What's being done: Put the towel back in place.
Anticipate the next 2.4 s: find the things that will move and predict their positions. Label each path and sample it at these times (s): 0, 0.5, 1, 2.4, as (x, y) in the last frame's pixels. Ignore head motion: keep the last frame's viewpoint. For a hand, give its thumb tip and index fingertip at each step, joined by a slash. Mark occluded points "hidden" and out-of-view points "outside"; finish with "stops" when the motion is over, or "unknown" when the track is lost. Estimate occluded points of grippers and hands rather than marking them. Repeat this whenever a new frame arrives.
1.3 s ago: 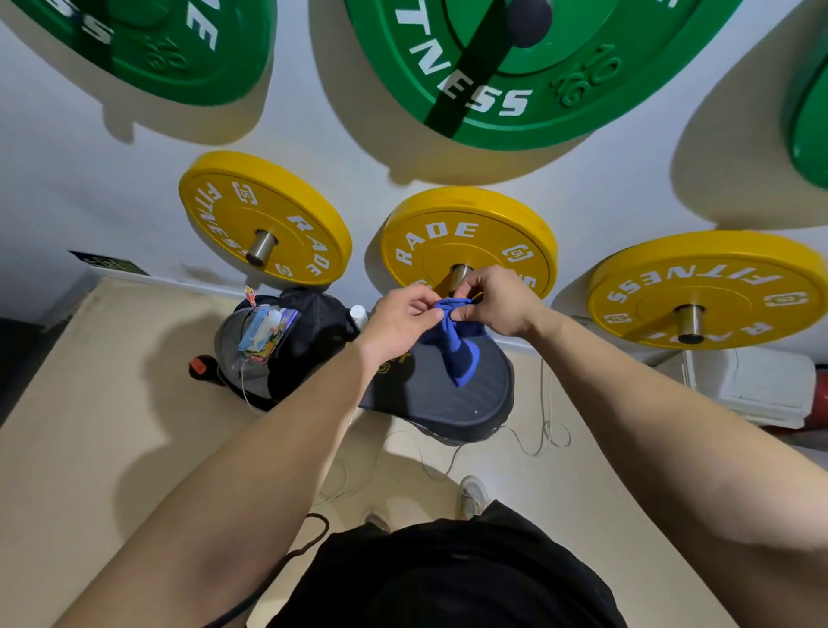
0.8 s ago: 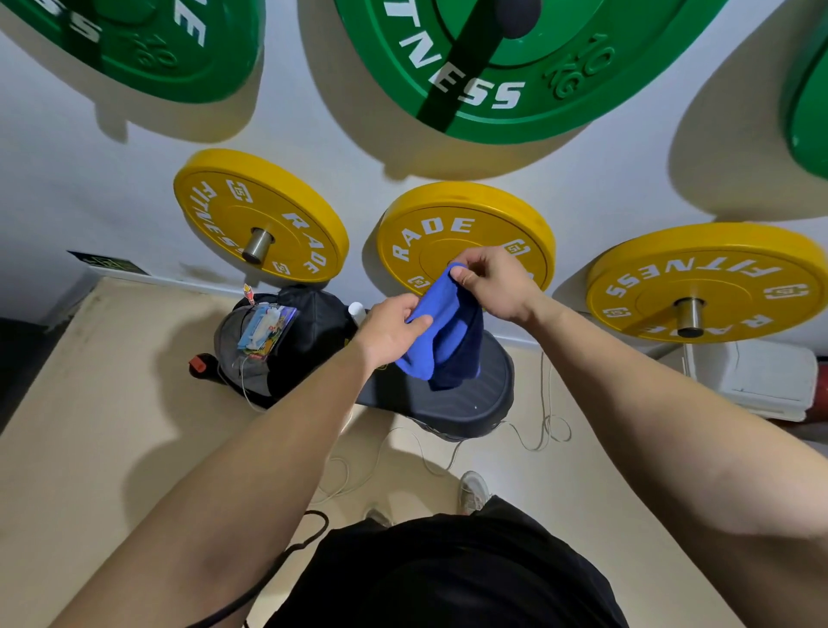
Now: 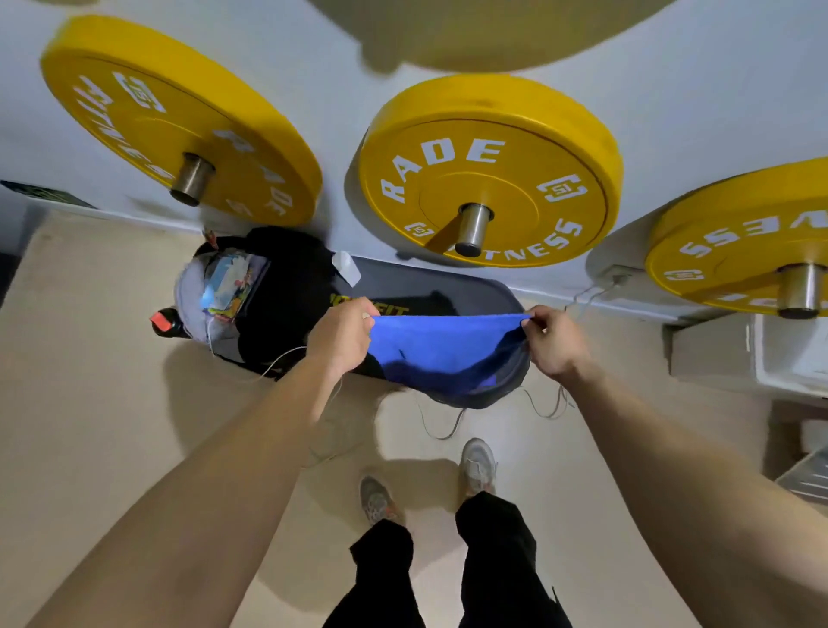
blue towel: (448, 350) (444, 317) (443, 353) (448, 337)
left hand: (366, 314)/(372, 315) (389, 333)/(395, 337) (398, 384)/(408, 380) (408, 319)/(406, 314)
right hand: (526, 321)/(519, 327) (504, 336)/(495, 335) (495, 381)/(489, 381) (400, 360)/(402, 354)

